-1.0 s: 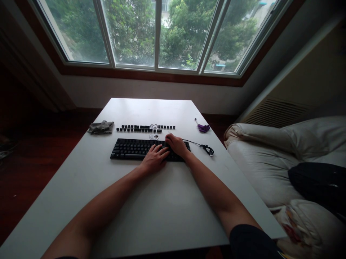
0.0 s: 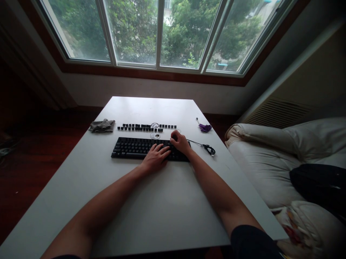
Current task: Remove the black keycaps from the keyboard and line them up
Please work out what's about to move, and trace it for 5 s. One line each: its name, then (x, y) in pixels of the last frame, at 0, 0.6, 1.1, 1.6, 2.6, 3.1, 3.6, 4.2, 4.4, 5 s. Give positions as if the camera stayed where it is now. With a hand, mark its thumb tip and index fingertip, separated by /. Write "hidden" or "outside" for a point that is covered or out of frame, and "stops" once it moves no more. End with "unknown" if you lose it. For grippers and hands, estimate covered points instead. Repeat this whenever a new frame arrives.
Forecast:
black keycap: hidden hidden hidden hidden (172, 139) (164, 143) (164, 142) (159, 141) (157, 141) (162, 129)
left hand: (167, 160)/(172, 152) (167, 161)/(172, 152) (167, 160)/(172, 152) (167, 161)/(172, 152) (167, 160)/(172, 152) (160, 146)/(162, 143) (163, 146)/(163, 142) (158, 143)/(160, 141) (158, 142)/(158, 139) (166, 132)/(163, 129)
right hand: (171, 139)/(171, 137) (174, 137)/(174, 136) (171, 139)/(170, 137) (168, 139)/(169, 138) (178, 131)/(178, 132) (169, 137)/(170, 137) (169, 138)/(169, 137) (176, 134)/(175, 134) stops

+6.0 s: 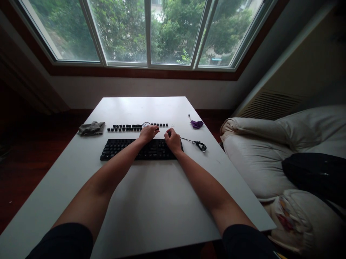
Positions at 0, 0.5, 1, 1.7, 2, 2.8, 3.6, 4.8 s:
left hand: (160, 132)/(160, 130) (161, 130)/(160, 130) (159, 131)/(158, 131) (158, 128)/(159, 128) (158, 128)/(159, 128) (157, 126)/(158, 127) (157, 140)/(158, 140) (161, 146)/(161, 143)

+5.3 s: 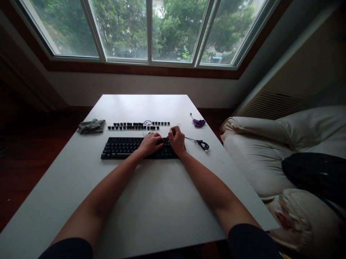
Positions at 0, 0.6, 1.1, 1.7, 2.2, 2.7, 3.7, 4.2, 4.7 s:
black keycap: (167, 139) (164, 137) (162, 135) (153, 128) (163, 125) (162, 128) (162, 128) (162, 128) hidden
left hand: (163, 145)/(164, 141) (163, 139)/(165, 136) (161, 138)/(163, 136) (153, 131)/(155, 128) (165, 127)/(166, 126) (163, 129)/(164, 126) (162, 129)/(163, 127) (162, 128)/(162, 127) (162, 131)/(163, 130)

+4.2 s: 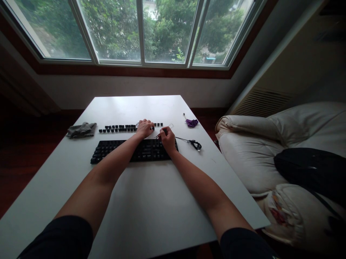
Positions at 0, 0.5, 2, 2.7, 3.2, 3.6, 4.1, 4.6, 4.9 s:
left hand: (153, 130)/(154, 128) (154, 132)/(154, 131) (156, 146)/(159, 144) (156, 146)/(159, 144) (156, 146)/(158, 142) (154, 139)/(156, 137) (151, 140)/(155, 138) (156, 145)/(158, 145) (161, 153)/(162, 151)
right hand: (162, 130)/(161, 131) (162, 130)/(161, 131) (161, 133)/(160, 133) (158, 136)/(158, 135) (165, 131)/(163, 131) (161, 131)/(160, 132) (165, 128)/(164, 130) (171, 127)/(169, 130) (171, 127)/(169, 130)

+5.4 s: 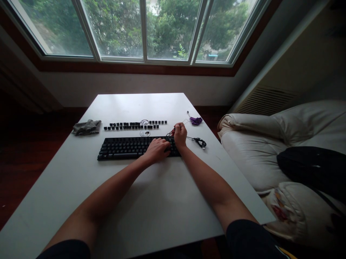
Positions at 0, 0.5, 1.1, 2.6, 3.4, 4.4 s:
wire keycap puller: (177, 128) (177, 128) (177, 129) (164, 134) (164, 134) hidden
black keycap: hidden hidden (165, 136) (158, 133) (157, 134) (162, 125)
left hand: (170, 152)/(169, 150) (166, 151)/(171, 149) (164, 139)/(166, 138) (158, 132)/(156, 132) (156, 134)/(155, 134) (163, 144)/(161, 140)
right hand: (178, 124)/(176, 127) (178, 124)/(176, 127) (179, 124)/(176, 127) (159, 135)/(160, 133) (158, 136)/(159, 132) (164, 127)/(163, 125)

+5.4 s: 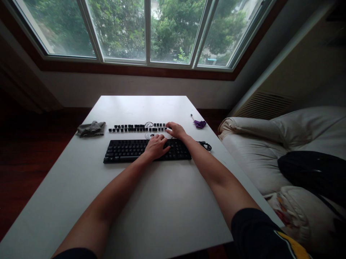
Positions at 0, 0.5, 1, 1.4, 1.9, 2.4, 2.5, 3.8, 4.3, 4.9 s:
left hand: (170, 147)/(168, 143) (170, 147)/(168, 143) (170, 147)/(167, 143) (170, 147)/(167, 143) (170, 147)/(167, 143) (170, 146)/(168, 143) (170, 147)/(170, 144) (173, 149)/(175, 148) stops
right hand: (167, 130)/(166, 127) (179, 127)/(177, 130) (181, 129)/(181, 131) (180, 129)/(180, 130) (176, 132)/(177, 134) (181, 131)/(181, 130) (182, 130)/(182, 128) (177, 132)/(178, 135) (175, 138)/(176, 140) (178, 135)/(179, 138)

